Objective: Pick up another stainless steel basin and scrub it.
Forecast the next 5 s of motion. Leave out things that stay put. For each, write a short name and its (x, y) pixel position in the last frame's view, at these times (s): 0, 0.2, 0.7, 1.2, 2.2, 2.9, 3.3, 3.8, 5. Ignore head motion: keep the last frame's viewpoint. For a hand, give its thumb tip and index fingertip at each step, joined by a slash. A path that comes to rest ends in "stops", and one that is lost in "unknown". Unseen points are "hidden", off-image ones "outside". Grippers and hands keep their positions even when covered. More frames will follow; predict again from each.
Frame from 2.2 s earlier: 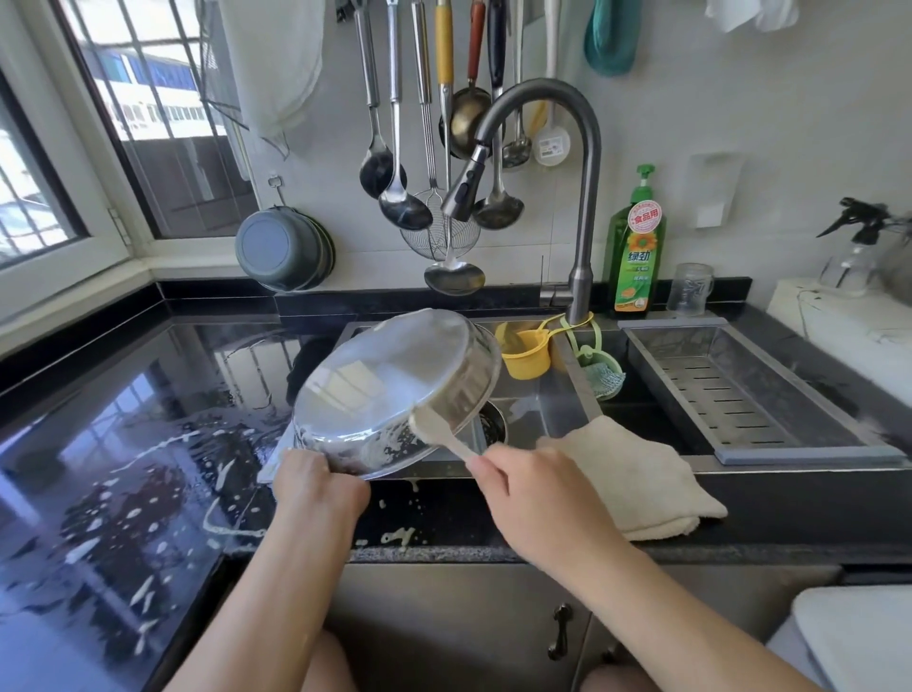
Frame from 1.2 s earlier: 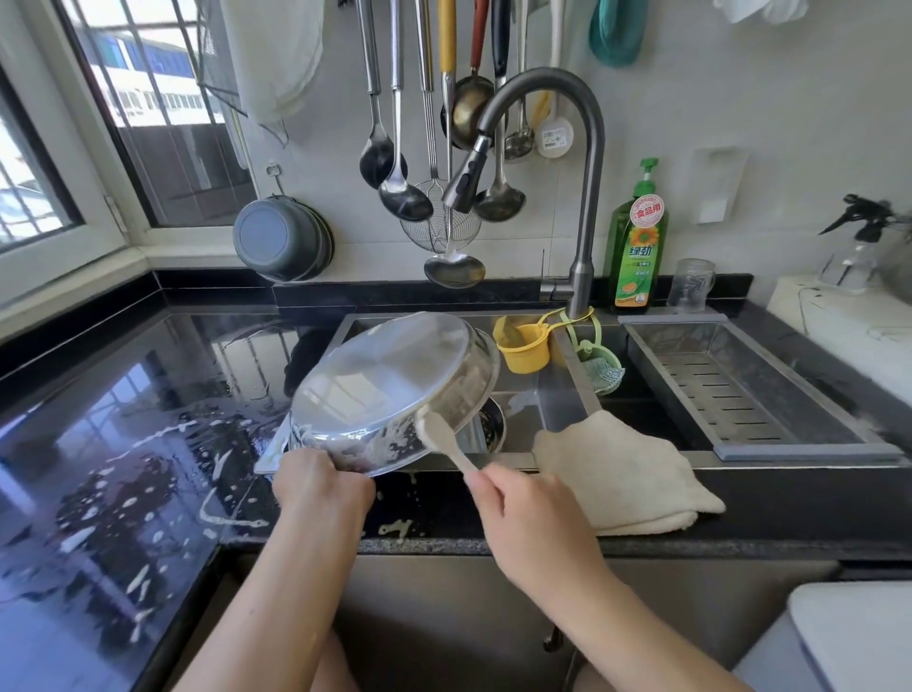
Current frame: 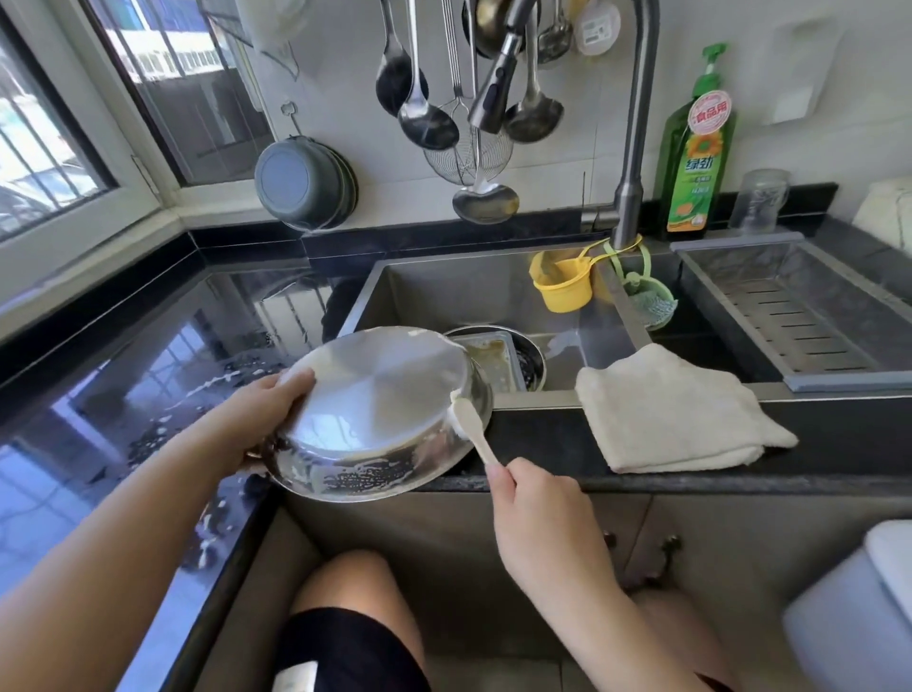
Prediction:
stainless steel basin: (379, 412) (364, 423) (373, 417) (367, 423) (358, 430) (355, 413) (364, 421) (365, 424) (365, 408)
white dish brush: (476, 435) (432, 465) (382, 521) (398, 513) (424, 504) (407, 499) (422, 466) (454, 450) (410, 479)
left hand: (309, 370)/(311, 387) (297, 366)/(295, 403) (302, 359)/(290, 388) (304, 362)/(293, 385) (305, 360)/(298, 377) (345, 357)/(316, 349) (359, 372)/(349, 344) (363, 375)/(358, 345) (357, 363)/(344, 343)
right hand: (492, 456)/(509, 502) (453, 483)/(467, 514) (407, 544)/(429, 580) (417, 543)/(438, 580) (438, 528)/(458, 570) (422, 519)/(430, 556) (426, 491)/(433, 546) (455, 476)/(447, 528) (402, 470)/(372, 500)

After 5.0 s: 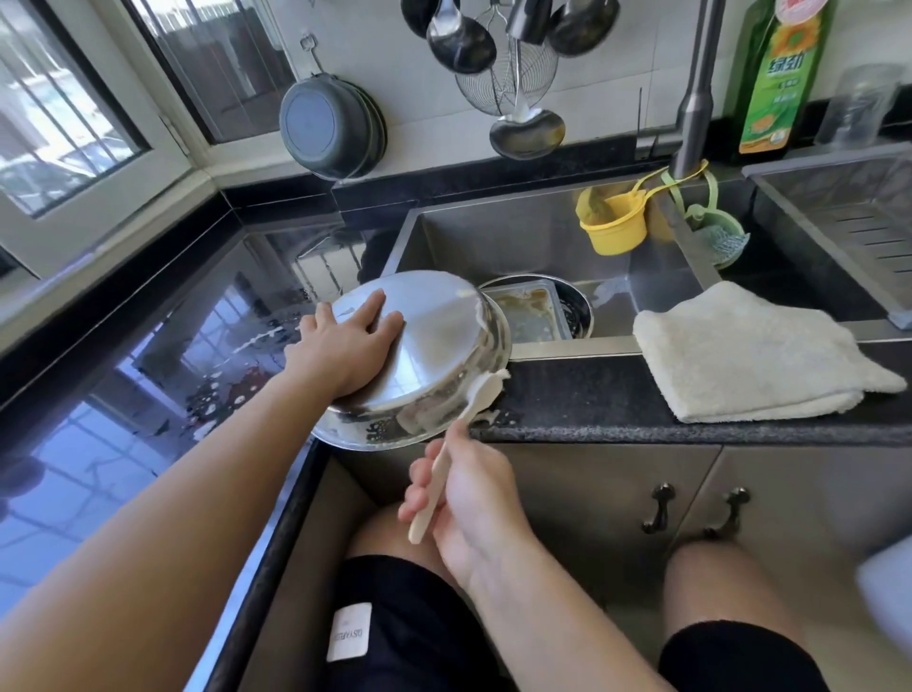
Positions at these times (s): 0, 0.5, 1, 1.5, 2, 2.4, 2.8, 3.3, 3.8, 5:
stainless steel basin: (408, 360) (415, 380) (418, 390) (424, 408) (422, 414) (416, 423) (420, 416) (442, 371) (445, 353) (440, 348)
white dish brush: (459, 429) (510, 383) (507, 415) (545, 444) (531, 452) (548, 431) (560, 413) (544, 331) (534, 326) (494, 342)
left hand: (397, 313)/(383, 293) (410, 330)/(408, 297) (419, 340)/(427, 303) (427, 345)/(445, 308) (429, 347)/(451, 311) (432, 350)/(455, 311) (438, 344)/(459, 307) (400, 321)/(388, 292) (368, 335)/(364, 309) (359, 336)/(355, 312)
right hand: (451, 420)/(422, 450) (512, 404)/(496, 448) (508, 423)/(502, 484) (559, 468)/(572, 526) (540, 473)/(585, 528) (564, 445)/(603, 504) (578, 429)/(612, 504) (583, 320)/(606, 347) (580, 327)/(600, 352) (522, 340)/(550, 363)

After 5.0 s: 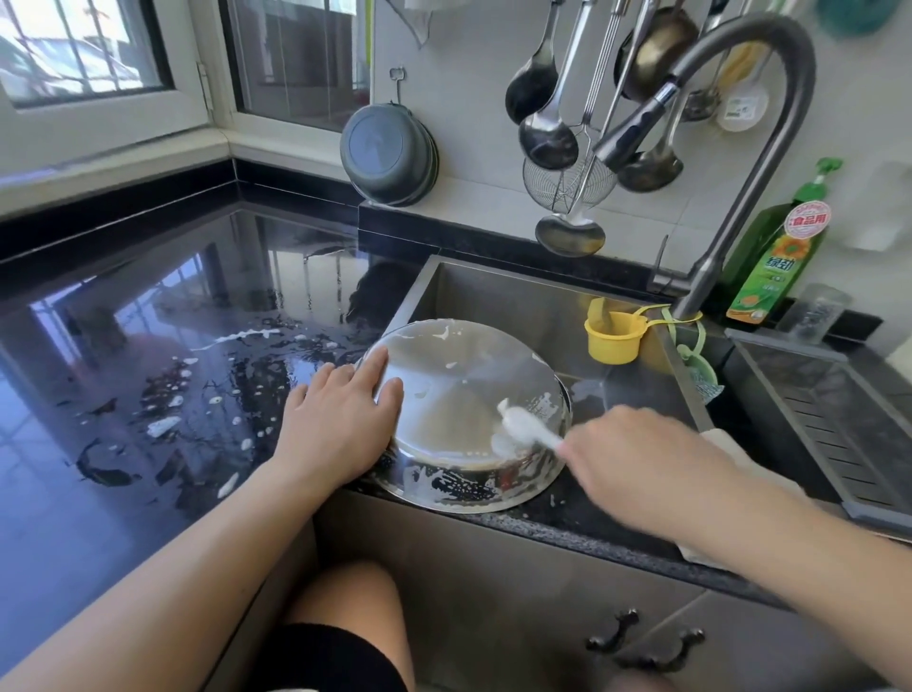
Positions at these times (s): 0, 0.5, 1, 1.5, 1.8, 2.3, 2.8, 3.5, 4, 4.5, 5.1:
white dish brush: (537, 431) (526, 418) (500, 415) (471, 427) (441, 446) (440, 438) (450, 439) (461, 403) (436, 438) (431, 399) (394, 410)
left hand: (386, 376)/(382, 347) (380, 378)/(379, 349) (380, 379)/(378, 349) (372, 385)/(369, 348) (344, 376)/(357, 357) (332, 398)/(353, 389) (336, 399)/(353, 377) (329, 410)/(337, 391) (340, 403)/(351, 383) (336, 405)/(350, 398) (336, 402)/(351, 391)
right hand: (568, 439)/(589, 470) (546, 427)/(572, 453) (515, 428)/(540, 453) (490, 444)/(511, 468) (464, 443)/(505, 472) (454, 436)/(495, 458) (467, 440)/(514, 466) (482, 409)/(516, 441) (453, 439)/(494, 468) (451, 404)/(483, 432) (415, 408)/(450, 421)

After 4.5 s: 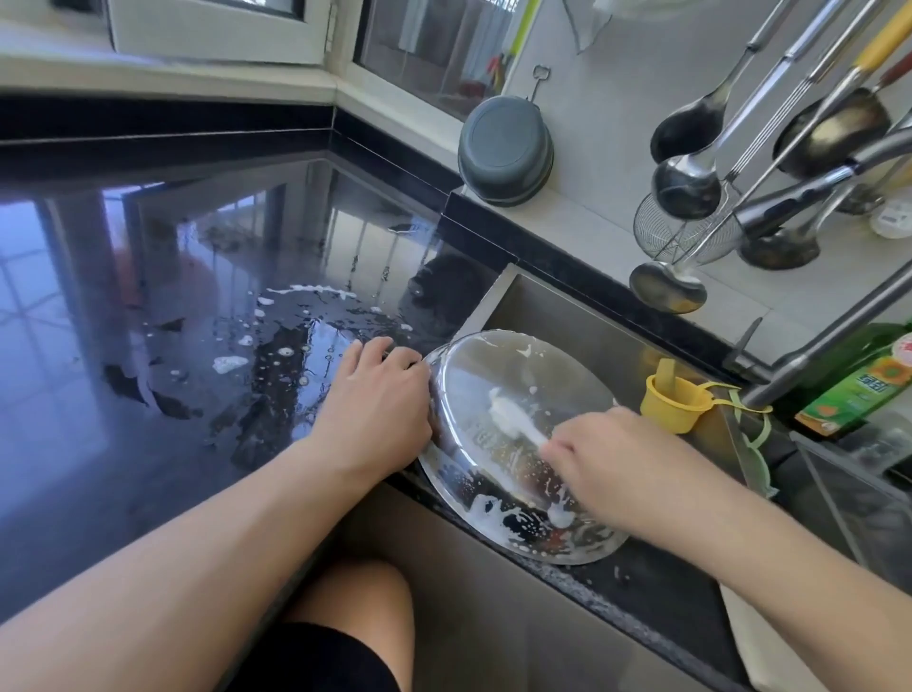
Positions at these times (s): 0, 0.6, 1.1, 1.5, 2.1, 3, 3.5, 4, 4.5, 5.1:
white dish brush: (524, 425) (483, 424) (485, 394) (465, 367) (494, 336) (505, 355) (503, 367) (541, 349) (544, 331) (559, 355)
left hand: (414, 398)/(416, 390) (416, 395)/(418, 383) (410, 394)/(419, 379) (414, 389)/(417, 379) (418, 400)/(411, 392) (416, 400)/(414, 385) (404, 401)/(406, 389) (400, 406)/(412, 381) (412, 399)/(410, 383) (420, 410)/(421, 355)
right hand: (544, 437)/(578, 481) (505, 430)/(546, 457) (502, 396)/(544, 427) (485, 373)/(519, 384) (518, 342)/(543, 367) (519, 364)/(562, 385) (529, 373)/(570, 394) (557, 356)/(582, 381) (569, 333)/(573, 350) (582, 358)/(595, 379)

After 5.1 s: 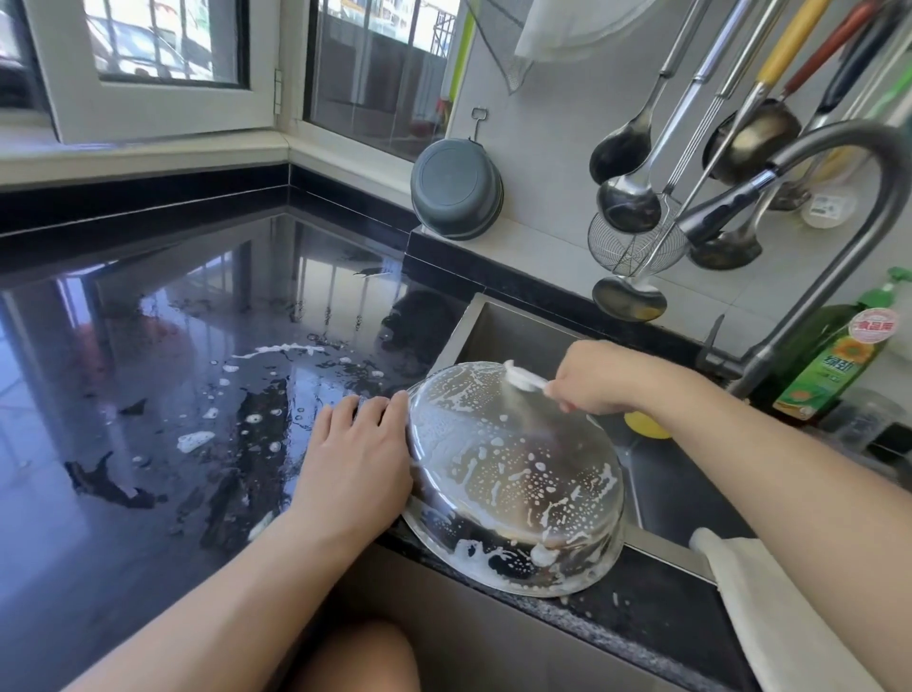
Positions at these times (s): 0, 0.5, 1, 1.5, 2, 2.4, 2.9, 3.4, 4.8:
white dish brush: (532, 381) (531, 384) (537, 395) (515, 402) (533, 382) (497, 405) (527, 412) (572, 404) (604, 455)
left hand: (398, 458)/(395, 401) (403, 452)/(401, 397) (406, 467)/(395, 416) (399, 469)/(392, 423) (407, 457)/(394, 422) (407, 457)/(394, 418) (385, 453)/(421, 381) stops
right hand: (554, 382)/(569, 400) (556, 384)/(580, 407) (567, 400)/(595, 426) (541, 411)/(569, 442) (544, 392)/(566, 411) (523, 411)/(551, 441) (543, 423)/(573, 452) (584, 414)/(613, 441) (620, 467)/(663, 509)

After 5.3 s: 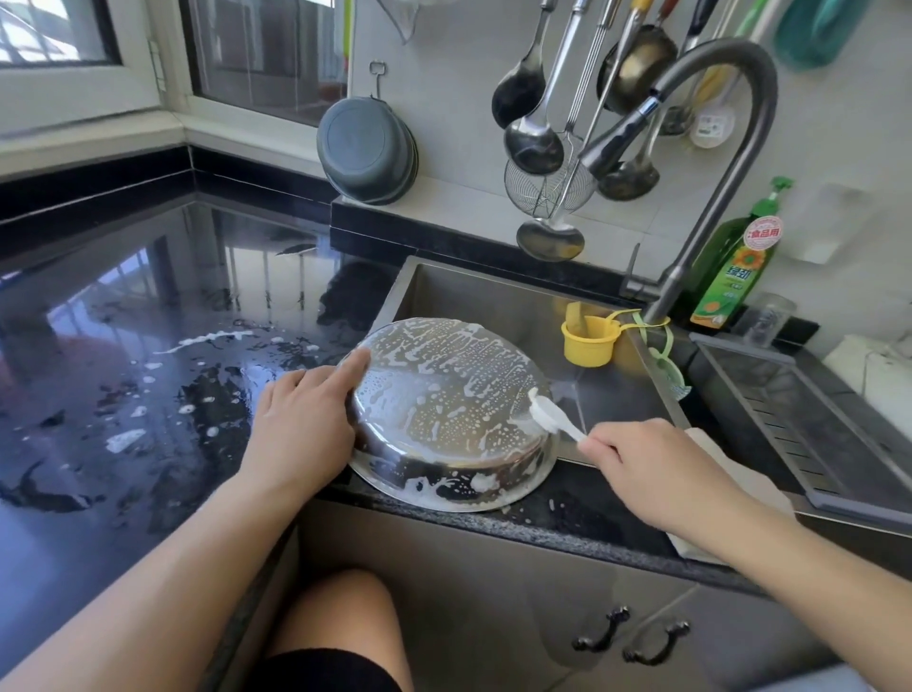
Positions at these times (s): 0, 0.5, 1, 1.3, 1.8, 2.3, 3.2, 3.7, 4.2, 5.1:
stainless steel basin: (449, 414) (452, 408) (451, 407) (453, 408) (450, 409) (451, 408) (455, 409) (452, 407) (459, 404) (467, 407)
white dish brush: (560, 421) (559, 387) (563, 389) (513, 333) (483, 335) (531, 352) (545, 439) (569, 434) (495, 468) (521, 483)
left hand: (327, 410)/(360, 336) (361, 378)/(381, 366) (366, 381)/(380, 361) (373, 378)/(387, 366) (374, 377)/(385, 368) (372, 379)/(383, 371) (438, 367)/(429, 345) (428, 379)/(429, 363) (429, 385)/(438, 366) (428, 389)/(442, 375)
right hand: (582, 440)/(614, 479) (575, 403)/(593, 444) (582, 400)/(604, 436) (528, 333)/(548, 359) (505, 337)/(535, 356) (551, 359)/(581, 378) (563, 447)/(605, 486) (586, 445)/(599, 476) (513, 503)/(538, 519) (551, 481)/(569, 490)

